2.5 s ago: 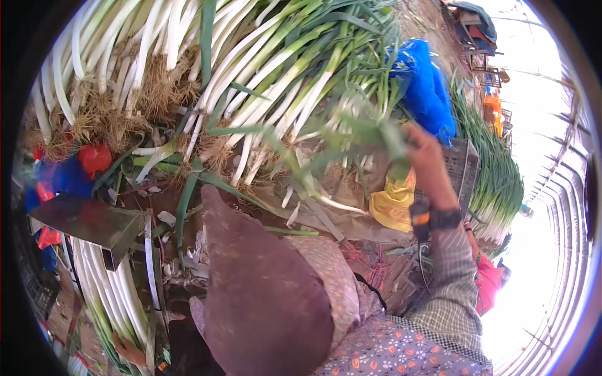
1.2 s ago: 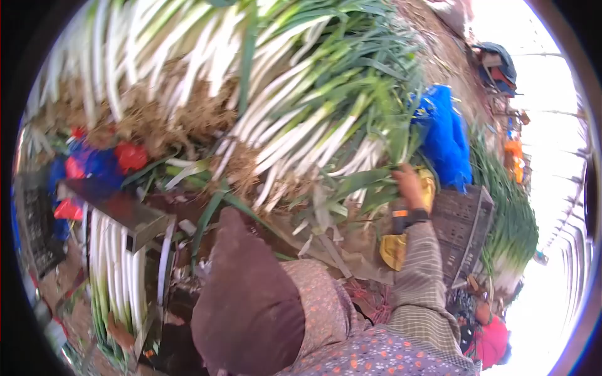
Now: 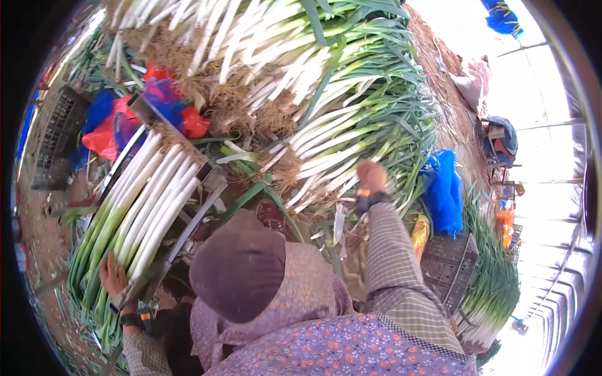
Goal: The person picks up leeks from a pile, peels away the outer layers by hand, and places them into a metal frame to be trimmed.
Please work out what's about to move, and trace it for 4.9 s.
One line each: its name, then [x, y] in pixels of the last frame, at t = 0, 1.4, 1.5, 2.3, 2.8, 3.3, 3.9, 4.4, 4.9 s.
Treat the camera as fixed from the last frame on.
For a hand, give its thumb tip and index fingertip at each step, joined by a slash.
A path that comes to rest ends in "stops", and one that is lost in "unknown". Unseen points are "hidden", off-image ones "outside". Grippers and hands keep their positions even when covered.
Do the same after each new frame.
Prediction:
leek with white stalk and roots: [356, 160] [344, 63] hidden [122, 226] [134, 209] [134, 209] hidden hidden hidden
leek with white stalk and roots: hidden hidden hidden hidden hidden [358, 175] [353, 175] [394, 167] hidden
left hand: [117, 268]/[108, 252] [120, 271]/[110, 257] [121, 271]/[110, 259] [103, 272]/[97, 265] [111, 252]/[101, 239] [111, 249]/[99, 239] [110, 249]/[98, 240] [107, 257]/[100, 240] [97, 314]/[95, 301]
right hand: [360, 161]/[362, 167] [180, 344]/[147, 240] [49, 300]/[27, 210] [142, 185]/[137, 186] [324, 222]/[321, 220] [344, 183]/[346, 185] [336, 177]/[342, 184] [385, 181]/[377, 178] unknown

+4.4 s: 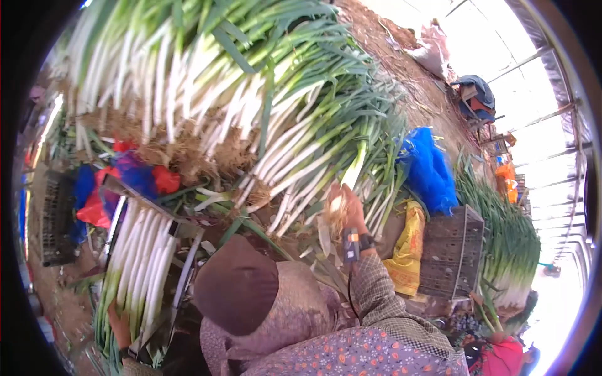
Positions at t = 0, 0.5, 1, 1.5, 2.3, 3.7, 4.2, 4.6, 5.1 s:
leek with white stalk and roots: [355, 169] hidden hidden [119, 325] [123, 280] [136, 284] stops
left hand: [122, 314]/[113, 300] [122, 360]/[118, 351] outside/[131, 373] [144, 372]/[140, 363] [116, 318]/[106, 309] [124, 315]/[117, 308] [109, 320]/[102, 305] [121, 301]/[116, 287] [121, 299]/[117, 286]

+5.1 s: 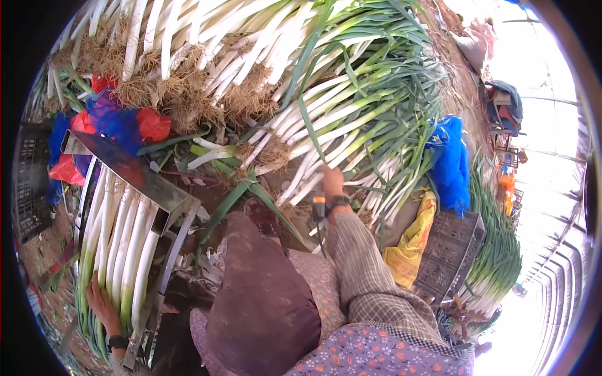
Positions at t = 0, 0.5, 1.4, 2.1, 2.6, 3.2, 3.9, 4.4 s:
leek with white stalk and roots: [340, 146] [346, 135] [432, 140] hidden hidden [76, 294] [95, 236] [95, 236]
left hand: [101, 290]/[93, 273] [99, 289]/[93, 273] [71, 300]/[67, 288] unknown
right hand: [321, 169]/[321, 167] [337, 131]/[336, 137] [419, 106]/[418, 130] outside outside [75, 231]/[71, 232] [71, 235]/[59, 212] [310, 164]/[308, 158]

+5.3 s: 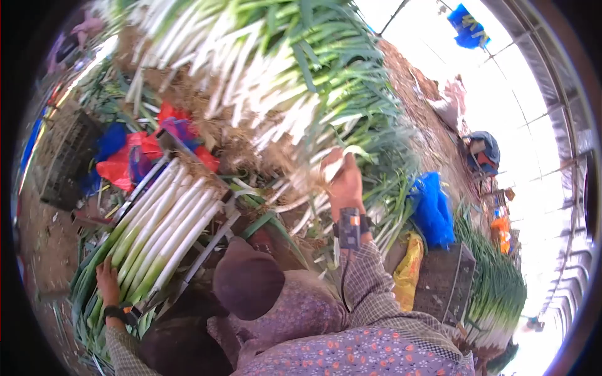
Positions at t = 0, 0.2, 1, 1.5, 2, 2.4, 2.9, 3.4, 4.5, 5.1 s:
leek with white stalk and roots: [350, 152] [305, 106] [106, 259] [123, 238] [142, 236] [142, 236] [142, 236] hidden hidden hidden
leek with white stalk and roots: hidden hidden hidden hidden hidden [324, 185] [317, 190] [347, 171] [132, 227] [129, 225]
left hand: [111, 270]/[108, 256] [115, 273]/[109, 259] [112, 272]/[107, 265] [108, 256]/[106, 251] [108, 254]/[107, 249] [118, 237]/[117, 235] [116, 238]/[117, 236] [119, 244]/[121, 233] [110, 251]/[105, 242] [111, 251]/[107, 240]
right hand: [349, 151]/[340, 148] [283, 101]/[251, 96] [119, 233]/[117, 227] [165, 185]/[165, 180] [122, 173]/[111, 155] [335, 196]/[332, 199] [300, 190]/[296, 197] [360, 156]/[347, 147] [150, 190]/[147, 190] [144, 207]/[138, 196]

